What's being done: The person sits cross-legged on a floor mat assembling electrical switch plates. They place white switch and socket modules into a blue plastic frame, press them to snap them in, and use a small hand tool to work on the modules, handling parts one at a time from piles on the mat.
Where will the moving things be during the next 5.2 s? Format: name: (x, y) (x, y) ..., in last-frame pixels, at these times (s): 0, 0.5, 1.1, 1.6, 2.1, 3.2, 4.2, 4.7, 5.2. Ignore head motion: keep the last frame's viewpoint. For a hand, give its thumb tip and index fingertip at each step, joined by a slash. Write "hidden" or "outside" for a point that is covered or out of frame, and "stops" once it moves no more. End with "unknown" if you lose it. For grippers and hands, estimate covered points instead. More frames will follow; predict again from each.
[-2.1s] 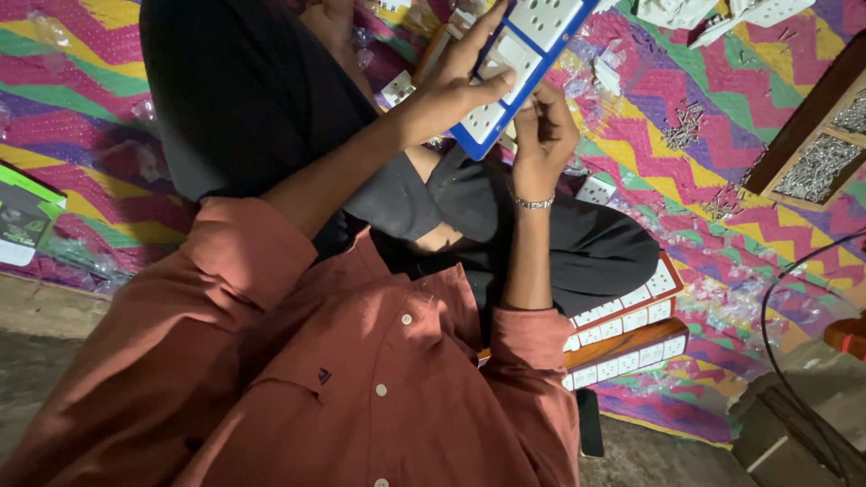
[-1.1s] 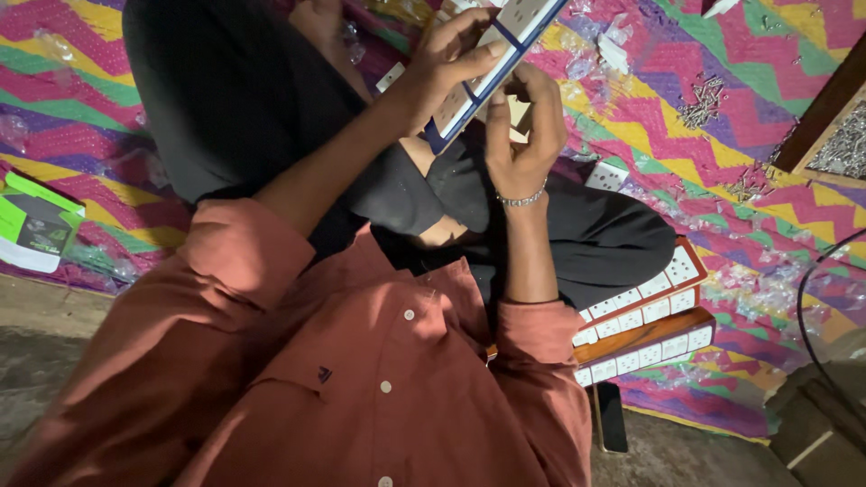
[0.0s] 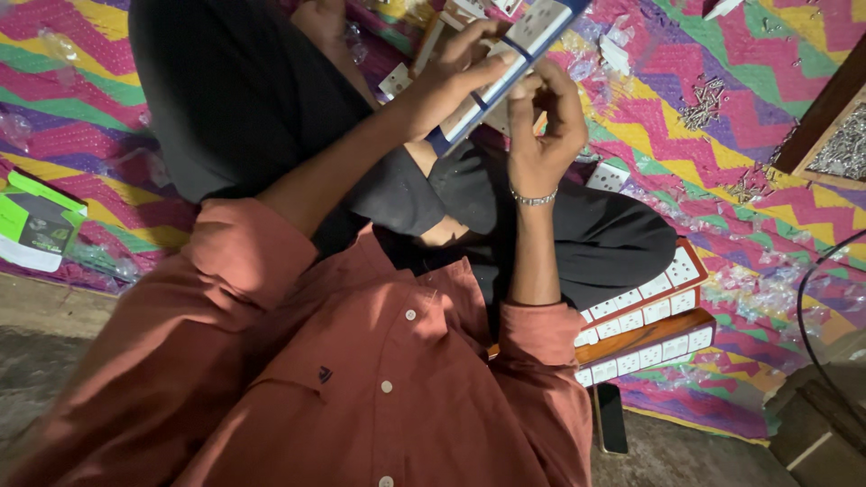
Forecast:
left hand: (506, 63)/(515, 28) (506, 62)/(516, 27) (502, 68)/(505, 31) (501, 63)/(506, 29) (502, 65)/(510, 38) (502, 66)/(512, 48) (502, 60)/(516, 40) (503, 65)/(518, 39) (505, 62)/(506, 12)
right hand: (520, 88)/(532, 74) (523, 81)/(523, 81) (520, 82)/(524, 87) (522, 82)/(524, 80) (514, 89)/(520, 82) (516, 89)/(521, 90) (525, 93)/(532, 82) (519, 86)/(525, 83) (518, 81)/(507, 70)

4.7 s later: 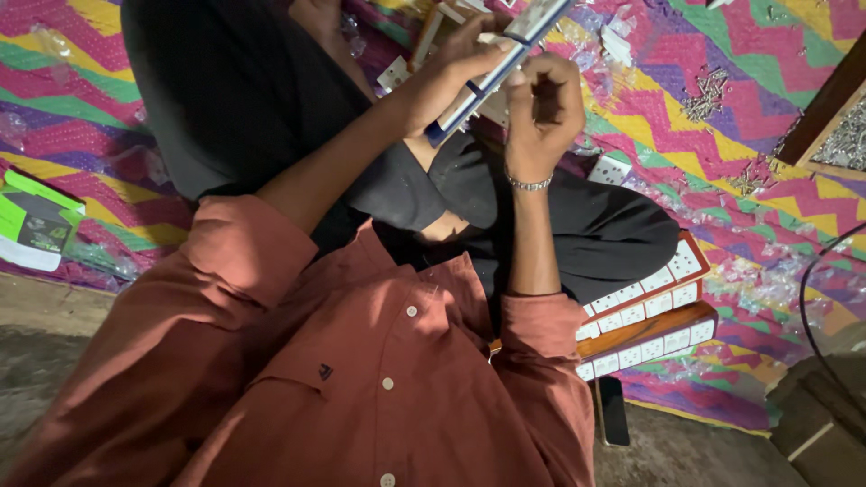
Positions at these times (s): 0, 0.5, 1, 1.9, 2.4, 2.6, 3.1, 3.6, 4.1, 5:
blue switch plate with white modules: (499, 61) (504, 60) (493, 62) (487, 50) (486, 59) (485, 58) (506, 54) (523, 43) (528, 51) (542, 53)
left hand: (506, 52)/(520, 26) (507, 49)/outside (503, 46)/outside (488, 25)/(489, 9) (485, 30)/(476, 8) unknown
right hand: (522, 74)/(528, 71) (520, 69)/(510, 58) (515, 66)/(506, 60) (498, 63)/(505, 19) (492, 64)/(499, 26) (495, 64)/(496, 26) (526, 55)/(529, 28) (536, 66)/(537, 59) (528, 77)/(536, 66) (524, 88)/(529, 80)

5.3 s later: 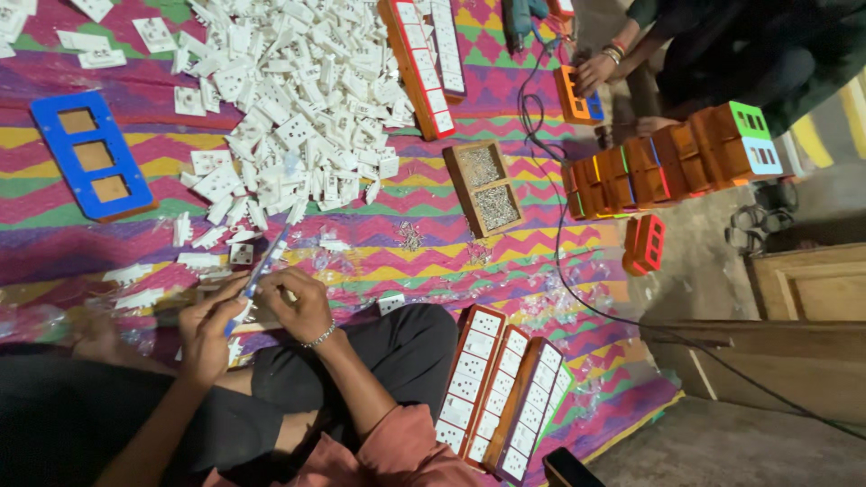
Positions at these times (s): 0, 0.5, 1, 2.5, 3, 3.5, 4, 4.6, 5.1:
blue switch plate with white modules: (257, 279) (257, 274) (256, 276) (253, 274) (250, 275) (254, 275) (249, 272) (244, 278) (239, 273)

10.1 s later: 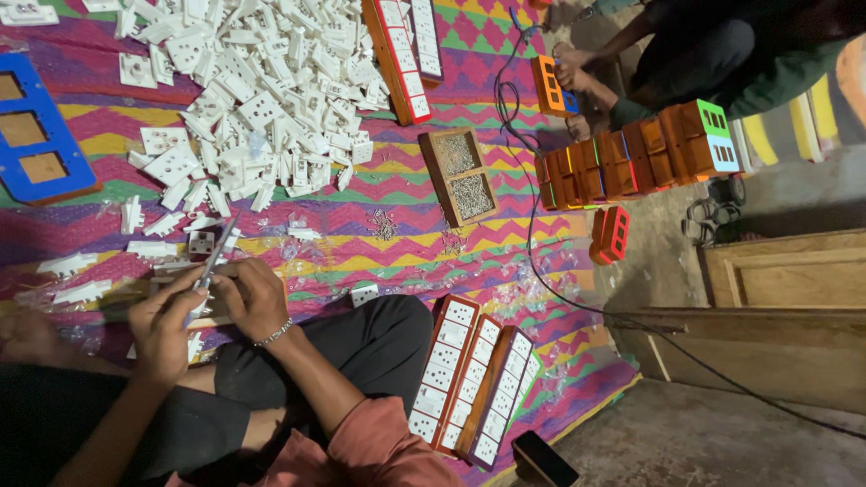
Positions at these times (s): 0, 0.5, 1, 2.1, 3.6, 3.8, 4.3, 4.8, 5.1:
blue switch plate with white modules: (210, 266) (209, 267) (208, 273) (206, 263) (198, 258) (198, 253) (204, 259) (206, 252) (190, 252)
left hand: (200, 292)/(204, 266) (197, 296)/(199, 268) (190, 294)/(197, 267) (199, 296)/(197, 267) (224, 304)/(210, 281) (224, 301)/(208, 277) (222, 310)/(211, 282) (218, 306)/(209, 283) (208, 303)/(198, 284)
right hand: (220, 278)/(223, 274) (217, 278)/(223, 278) (219, 285)/(216, 279) (214, 283)/(217, 276) (219, 280)/(218, 292) (224, 270)/(222, 285) (226, 274)/(240, 279) (223, 279)/(230, 275) (249, 252)/(248, 255)

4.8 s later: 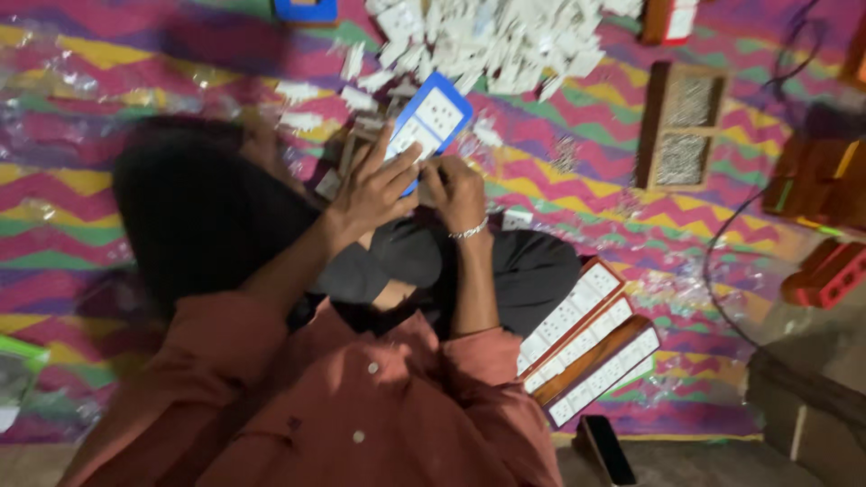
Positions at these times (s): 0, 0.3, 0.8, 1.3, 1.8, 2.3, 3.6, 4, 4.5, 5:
blue switch plate with white modules: (421, 135) (409, 130) (420, 128) (419, 124) (422, 121) (417, 119) (362, 100) (388, 100) (394, 134) (397, 104)
left hand: (412, 188)/(414, 165) (406, 183)/(404, 163) (411, 180)/(423, 147) (412, 179)/(423, 137) (410, 175)/(421, 140) (403, 175)/(414, 149) (368, 139)/(362, 87) (374, 150)/(381, 98) (372, 155)/(390, 116) (393, 163)/(396, 122)
right hand: (426, 166)/(431, 165) (456, 150)/(453, 151) (437, 135)/(433, 152) (435, 134)/(429, 154) (435, 131)/(429, 148) (439, 127)/(439, 137) (444, 112)/(448, 86) (549, 117)/(553, 109) (534, 124)/(544, 131) (513, 114)/(519, 104)

